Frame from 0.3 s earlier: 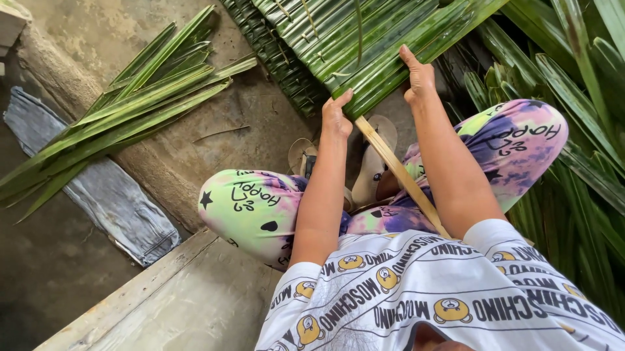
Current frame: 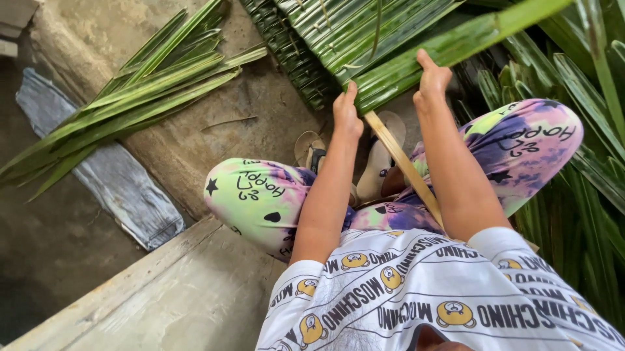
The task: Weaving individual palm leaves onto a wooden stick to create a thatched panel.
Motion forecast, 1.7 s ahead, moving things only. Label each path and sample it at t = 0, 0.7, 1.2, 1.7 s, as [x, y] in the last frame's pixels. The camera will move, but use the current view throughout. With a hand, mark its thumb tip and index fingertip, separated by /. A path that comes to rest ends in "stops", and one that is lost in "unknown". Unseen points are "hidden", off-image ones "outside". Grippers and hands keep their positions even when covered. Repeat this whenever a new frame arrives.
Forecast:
folded green palm leaf: [435, 53] [414, 53] stops
left hand: [350, 84]/[358, 87] [334, 78]/[348, 88] [344, 73]/[346, 78] [346, 71]/[343, 74]
right hand: [423, 52]/[427, 52] [417, 45]/[411, 50] [408, 34]/[409, 46] [404, 32]/[404, 48]

